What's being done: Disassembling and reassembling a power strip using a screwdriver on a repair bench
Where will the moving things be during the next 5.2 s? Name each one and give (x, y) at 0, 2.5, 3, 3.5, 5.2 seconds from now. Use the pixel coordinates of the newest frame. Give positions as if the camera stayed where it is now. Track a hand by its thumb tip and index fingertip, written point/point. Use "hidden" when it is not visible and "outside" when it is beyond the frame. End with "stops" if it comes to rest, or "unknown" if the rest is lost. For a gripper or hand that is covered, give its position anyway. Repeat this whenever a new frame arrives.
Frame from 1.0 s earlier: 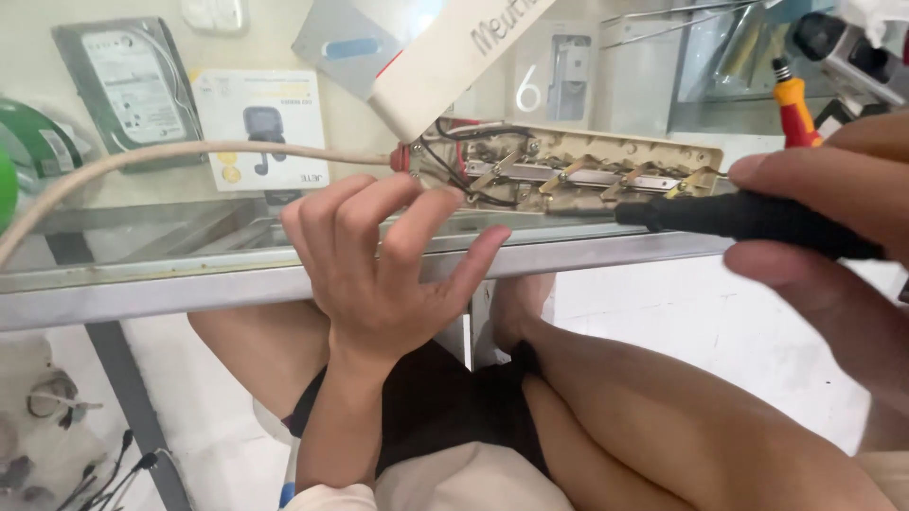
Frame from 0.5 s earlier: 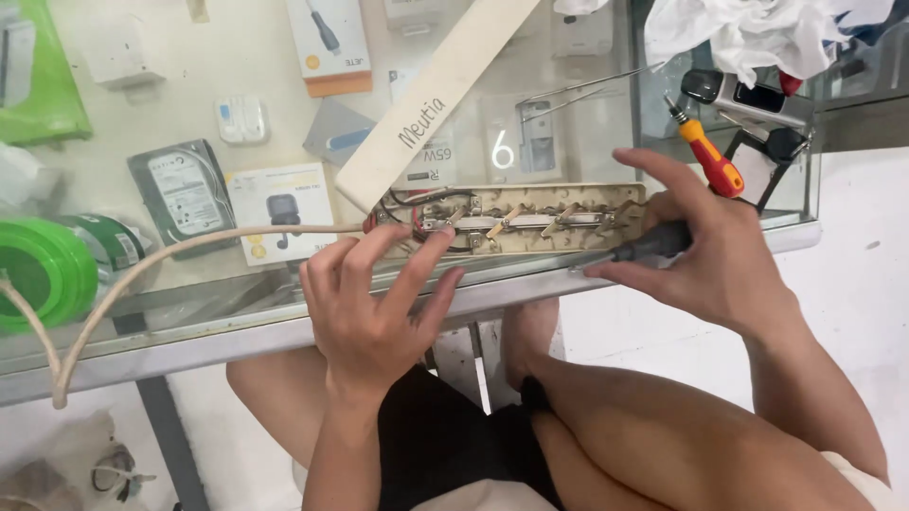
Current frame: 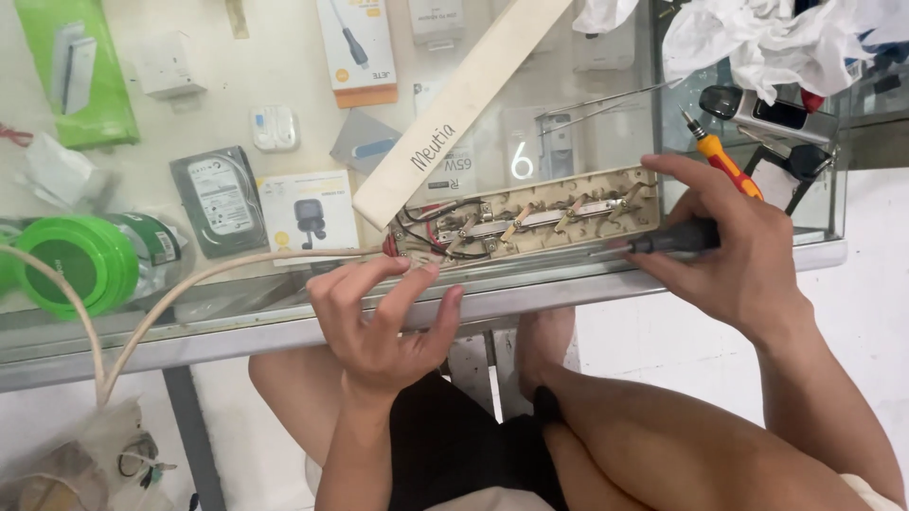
black-handled screwdriver: (673, 240) (756, 215) (769, 203) (746, 205) (743, 310)
cream power strip cover labeled Meutia: (462, 108) (462, 108) (462, 108) (462, 108) (498, 79)
right hand: (629, 251)/(655, 168) (754, 212)/(761, 192) (775, 187)/(763, 186) (752, 197)/(745, 188) (745, 319)/(741, 282)

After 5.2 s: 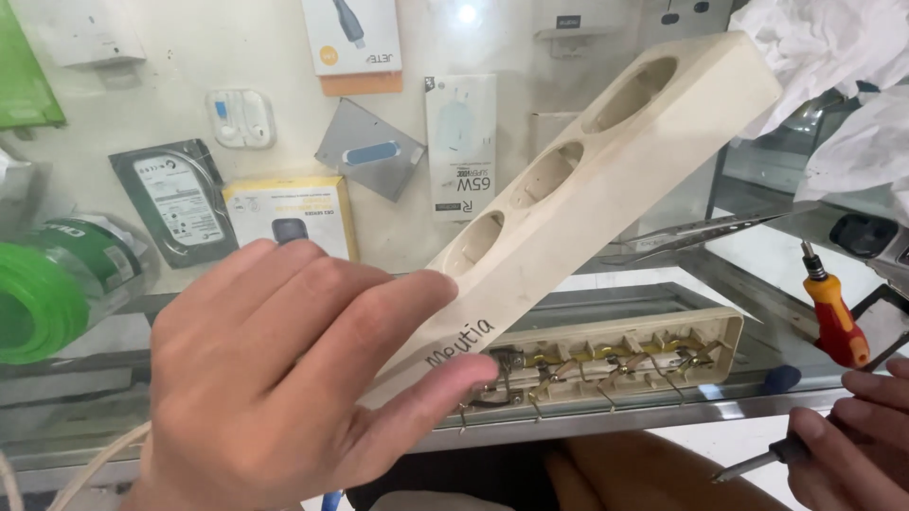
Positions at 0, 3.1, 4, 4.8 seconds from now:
black-handled screwdriver: (798, 446) (735, 430) outside (535, 509)
cream power strip cover labeled Meutia: (561, 227) (505, 229) (486, 229) (482, 231)
left hand: (495, 358)/(431, 300) (407, 400)/(350, 327) (408, 368)/(344, 314) (413, 330)/(367, 258)
right hand: (795, 449)/(806, 416) (769, 367)/(778, 390) (718, 396)/(668, 381) (712, 406)/(669, 384)

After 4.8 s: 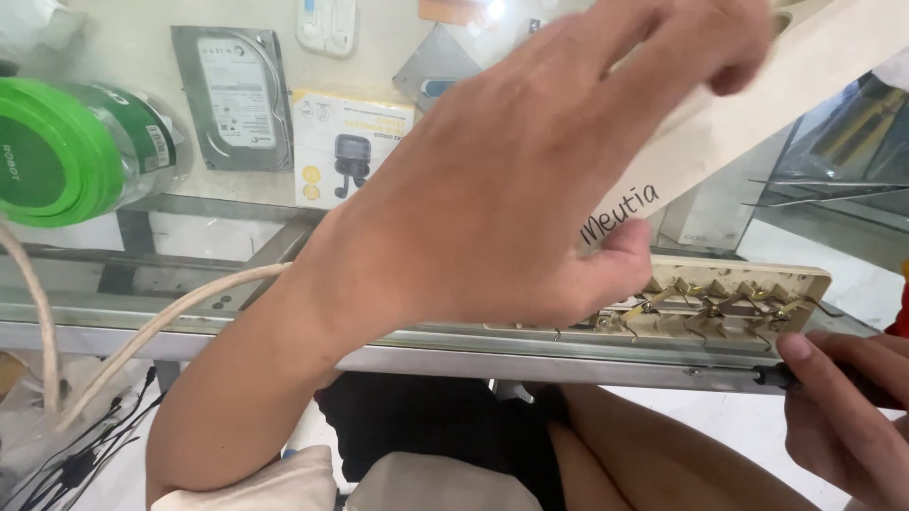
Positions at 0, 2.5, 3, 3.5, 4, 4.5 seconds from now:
black-handled screwdriver: (788, 376) hidden hidden (851, 260) stops
cream power strip cover labeled Meutia: (731, 114) (665, 142) (709, 136) (722, 125) (721, 123) (721, 115)
left hand: (621, 211)/(737, 64) (622, 195)/(748, 146) (625, 191)/(765, 151) (587, 214)/(709, 180) (613, 218)/(597, 253) (645, 235)/(587, 269)

